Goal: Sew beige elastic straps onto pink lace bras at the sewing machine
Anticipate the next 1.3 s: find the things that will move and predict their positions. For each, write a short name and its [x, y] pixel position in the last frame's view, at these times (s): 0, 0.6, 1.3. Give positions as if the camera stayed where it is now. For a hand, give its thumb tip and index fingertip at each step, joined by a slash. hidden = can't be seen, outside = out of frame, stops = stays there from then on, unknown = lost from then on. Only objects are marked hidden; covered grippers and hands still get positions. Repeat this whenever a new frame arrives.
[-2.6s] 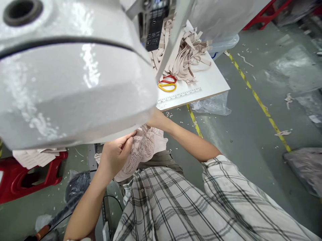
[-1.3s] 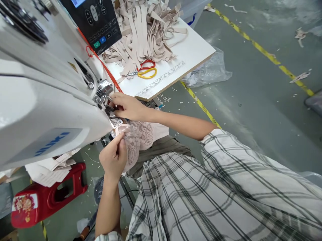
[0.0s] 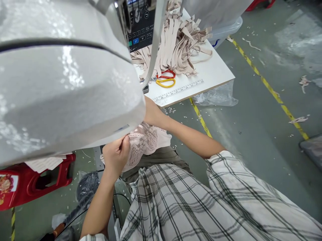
left hand: [127, 137]/[128, 130] [120, 137]/[122, 134] [123, 132]/[122, 139]

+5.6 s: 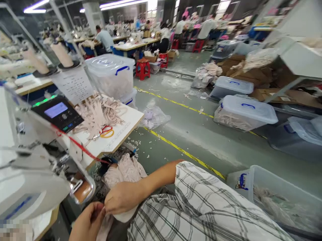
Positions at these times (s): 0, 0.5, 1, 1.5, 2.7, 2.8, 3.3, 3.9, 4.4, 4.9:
pink lace bra: [121, 214] [105, 223] [105, 218] [104, 207] [102, 205] [101, 201] [100, 201] [94, 206] [98, 196] [97, 192]
left hand: [107, 207]/[105, 210] [95, 212]/[97, 210] [95, 212]/[98, 206] [95, 210]/[98, 206] [90, 200]/[93, 204] [87, 201]/[90, 201] [83, 212]/[89, 196] [75, 213]/[87, 197] [86, 205]/[86, 192] [84, 203]/[85, 196]
right hand: [109, 212]/[112, 210] [99, 218]/[99, 222] [98, 212]/[98, 216] [96, 196]/[98, 198] [91, 196]/[93, 197] [89, 192]/[93, 194] [87, 189]/[91, 192] [93, 195]/[87, 187] [91, 184]/[84, 184] [87, 181]/[81, 184]

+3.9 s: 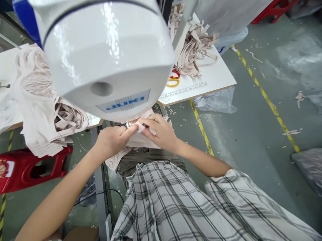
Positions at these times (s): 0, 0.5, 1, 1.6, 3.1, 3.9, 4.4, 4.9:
pink lace bra: [140, 139] [148, 135] [149, 131] [150, 130] [119, 169] [137, 157] [154, 138] [150, 145]
red and yellow scissors: [173, 78] [173, 78] [173, 78] [173, 78] [173, 78] [173, 78] [173, 78] [168, 82]
left hand: [122, 132]/[134, 127] [134, 133]/[136, 123] [134, 131]/[134, 125] [134, 132]/[135, 124] [103, 158]/[109, 160] [128, 143]/[132, 142] [143, 134]/[138, 140] unknown
right hand: [143, 130]/[140, 120] [145, 119]/[138, 115] [144, 115]/[136, 113] [145, 114]/[141, 114] [110, 150]/[108, 152] [134, 144]/[131, 136] [148, 121]/[143, 119] [167, 82]/[168, 77]

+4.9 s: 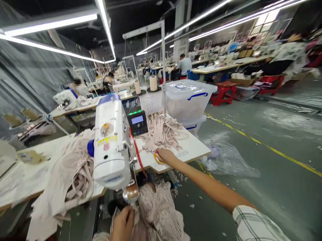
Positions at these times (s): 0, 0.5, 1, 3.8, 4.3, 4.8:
pink lace bra: [147, 223] [143, 234] [137, 238] [140, 236] [144, 207] [143, 200]
red and yellow scissors: [158, 157] [162, 230] [157, 233] hidden [159, 156] [159, 156]
right hand: [158, 157]/[158, 153] [166, 240]/[161, 224] [159, 238]/[154, 224] [136, 211]/[139, 210] [138, 183]/[142, 184] [134, 177]/[136, 178]

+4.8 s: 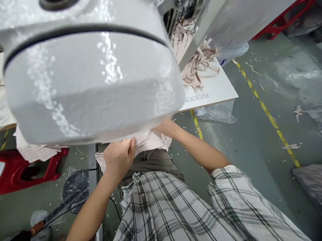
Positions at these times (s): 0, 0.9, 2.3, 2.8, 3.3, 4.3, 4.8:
pink lace bra: [148, 141] [150, 140] [157, 138] [149, 152] [152, 163] [146, 168] [138, 164]
beige elastic strap: hidden hidden hidden [159, 133] [181, 174] [155, 159] [115, 149]
left hand: [133, 139]/[132, 134] [134, 140]/[134, 134] [145, 147]/[149, 142] [131, 153]/[132, 146] [146, 165]/[149, 165] [146, 171]/[136, 179] [107, 154]/[103, 154]
right hand: [137, 116]/[139, 117] [137, 115]/[140, 117] [147, 113]/[147, 115] [152, 140]/[149, 139] [157, 182]/[155, 186] [158, 167]/[152, 150] [171, 90]/[170, 87]

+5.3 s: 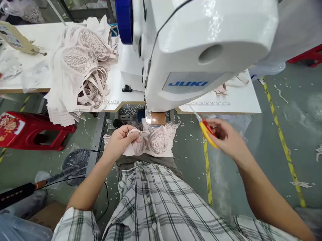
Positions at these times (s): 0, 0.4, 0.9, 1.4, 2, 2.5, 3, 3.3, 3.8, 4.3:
pink lace bra: [146, 141] [150, 147] [152, 146] [153, 144] [151, 140] [154, 139] [173, 161] [173, 161] [163, 161] [161, 166]
red and yellow scissors: [206, 129] [171, 149] [168, 150] [181, 149] [203, 84] stops
beige elastic strap: [134, 132] [141, 138] [141, 137] [142, 137] [141, 126] [136, 119] hidden hidden hidden hidden
beige elastic strap: hidden hidden hidden hidden hidden hidden hidden [212, 48] [191, 114] [169, 144]
left hand: [138, 132]/[137, 134] [146, 139]/[144, 140] [147, 141]/[145, 141] [145, 139]/[143, 139] [139, 132]/[140, 126] [135, 127]/[131, 120] [176, 150]/[168, 148] [174, 146]/[167, 149] [163, 138]/[161, 139] [167, 147]/[159, 156]
right hand: [204, 133]/[203, 122] [172, 159]/[169, 142] [169, 157]/[165, 144] [182, 156]/[176, 145] [175, 126]/[175, 123] [175, 142]/[172, 146] [201, 98]/[200, 103] [196, 55]/[199, 56] [181, 132]/[179, 130] [170, 143]/[156, 148]

